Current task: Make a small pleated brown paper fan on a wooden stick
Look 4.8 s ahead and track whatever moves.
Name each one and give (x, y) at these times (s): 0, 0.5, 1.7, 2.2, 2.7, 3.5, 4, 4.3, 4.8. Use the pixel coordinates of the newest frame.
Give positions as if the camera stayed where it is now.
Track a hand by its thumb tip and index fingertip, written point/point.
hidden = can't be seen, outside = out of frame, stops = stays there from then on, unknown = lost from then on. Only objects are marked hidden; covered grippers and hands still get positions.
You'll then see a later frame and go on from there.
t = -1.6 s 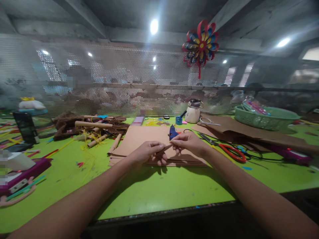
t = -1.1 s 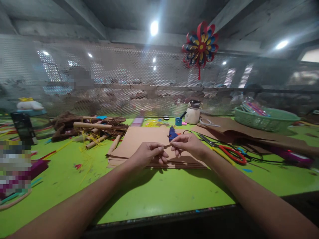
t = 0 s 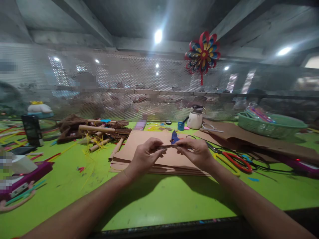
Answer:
pleated brown paper: (168, 147) (169, 147) (172, 160) (153, 139) (148, 138) (145, 129) (147, 131) stops
scissors with yellow and red handles: (226, 156) (226, 156) (226, 156) (226, 156) (220, 158) (162, 137) (168, 139) (167, 138) (169, 140)
left hand: (166, 151)/(162, 146) (166, 153)/(163, 146) (168, 163)/(171, 166) (154, 141)/(154, 142) (151, 138)/(151, 138) (146, 131)/(148, 129) (149, 134)/(151, 131) stops
right hand: (179, 149)/(175, 145) (179, 149)/(175, 145) (176, 161)/(176, 162) (207, 148)/(209, 151) (227, 161)/(222, 154) (176, 168)/(177, 155) (177, 170)/(176, 158) (176, 170)/(174, 156) (177, 170)/(175, 155)

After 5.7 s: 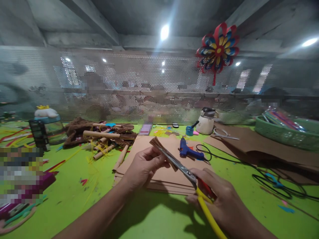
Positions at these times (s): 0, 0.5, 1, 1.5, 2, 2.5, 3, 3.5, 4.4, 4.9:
pleated brown paper: (161, 152) (162, 153) (165, 157) (165, 158) (170, 165) (170, 162) (170, 165) (172, 166) (177, 168) (174, 166)
scissors with yellow and red handles: (196, 185) (196, 185) (196, 185) (196, 185) (197, 185) (223, 179) (254, 182) (264, 189) stops
left hand: (167, 157)/(167, 156) (167, 159)/(168, 157) (171, 164)/(171, 163) (171, 165)/(172, 162) (176, 171)/(177, 168) (173, 167)/(173, 166) (172, 173)/(170, 170) (170, 171)/(172, 175) (179, 171)/(176, 176) (174, 163)/(172, 170)
right hand: (192, 196)/(188, 175) (194, 198)/(190, 176) (190, 195)/(187, 175) (192, 194)/(187, 173) (190, 193)/(187, 174) (219, 182)/(216, 169) (251, 179)/(256, 177) (175, 163)/(179, 168) (180, 172)/(179, 172) (179, 173)/(180, 172)

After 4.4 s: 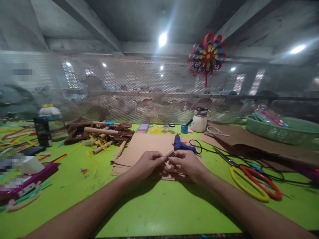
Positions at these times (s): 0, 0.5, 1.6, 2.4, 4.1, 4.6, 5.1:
left hand: (169, 158)/(167, 164) (165, 152)/(164, 159) (162, 152)/(162, 157) (164, 151)/(163, 156) (165, 152)/(164, 157) (165, 153)/(161, 158) (168, 158)/(168, 163)

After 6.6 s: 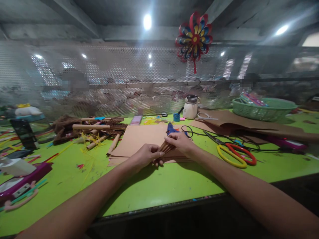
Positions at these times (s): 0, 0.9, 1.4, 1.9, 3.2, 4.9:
pleated brown paper: (165, 147) (165, 144) (160, 142) (162, 142) (161, 139) (160, 140)
left hand: (168, 154)/(165, 158) (164, 147)/(169, 154) (159, 141)/(166, 145) (161, 146)/(168, 153) (157, 139)/(160, 147) (155, 134)/(153, 140)
right hand: (164, 139)/(169, 145) (163, 143)/(165, 147) (166, 142)/(166, 142) (165, 141)/(162, 141) (164, 146)/(163, 144) (236, 156)/(225, 144)

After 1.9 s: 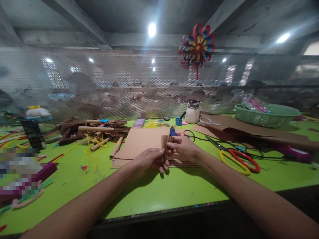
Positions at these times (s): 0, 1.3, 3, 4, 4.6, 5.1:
pleated brown paper: (165, 146) (164, 143) (163, 144) (144, 129) (147, 130) (148, 131)
scissors with yellow and red handles: (229, 155) (229, 155) (230, 154) (167, 157) stops
left hand: (164, 149)/(171, 157) (161, 143)/(163, 150) (159, 138)/(156, 143) (136, 126)/(139, 130) (139, 126)/(141, 130) (140, 126)/(142, 130)
right hand: (168, 145)/(165, 145) (167, 150)/(166, 148) (239, 163)/(228, 150) (160, 162)/(162, 154) (160, 165)/(162, 153) (158, 166)/(161, 156)

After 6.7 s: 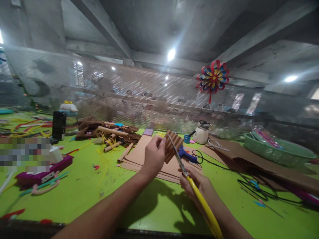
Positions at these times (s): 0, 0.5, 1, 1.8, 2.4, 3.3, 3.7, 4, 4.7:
pleated brown paper: (172, 146) (176, 149) (175, 150) (173, 150) (176, 154) (177, 154) (176, 156) (173, 156) (166, 162)
scissors with yellow and red handles: (187, 175) (189, 175) (190, 178) (188, 178) (189, 175) (189, 175) (189, 175) (201, 164) (229, 176)
left hand: (167, 141)/(167, 145) (170, 144)/(171, 148) (169, 143)/(170, 147) (169, 142)/(169, 146) (173, 145)/(172, 150) (173, 146)/(173, 151) (173, 146)/(173, 152) (172, 147)/(171, 152) (166, 156)/(169, 155)
right hand: (179, 178)/(177, 172) (181, 175)/(179, 170) (182, 176)/(180, 171) (179, 178)/(179, 173) (181, 172)/(178, 168) (179, 174)/(177, 169) (180, 174)/(178, 168) (194, 160)/(192, 159) (227, 176)/(231, 172)

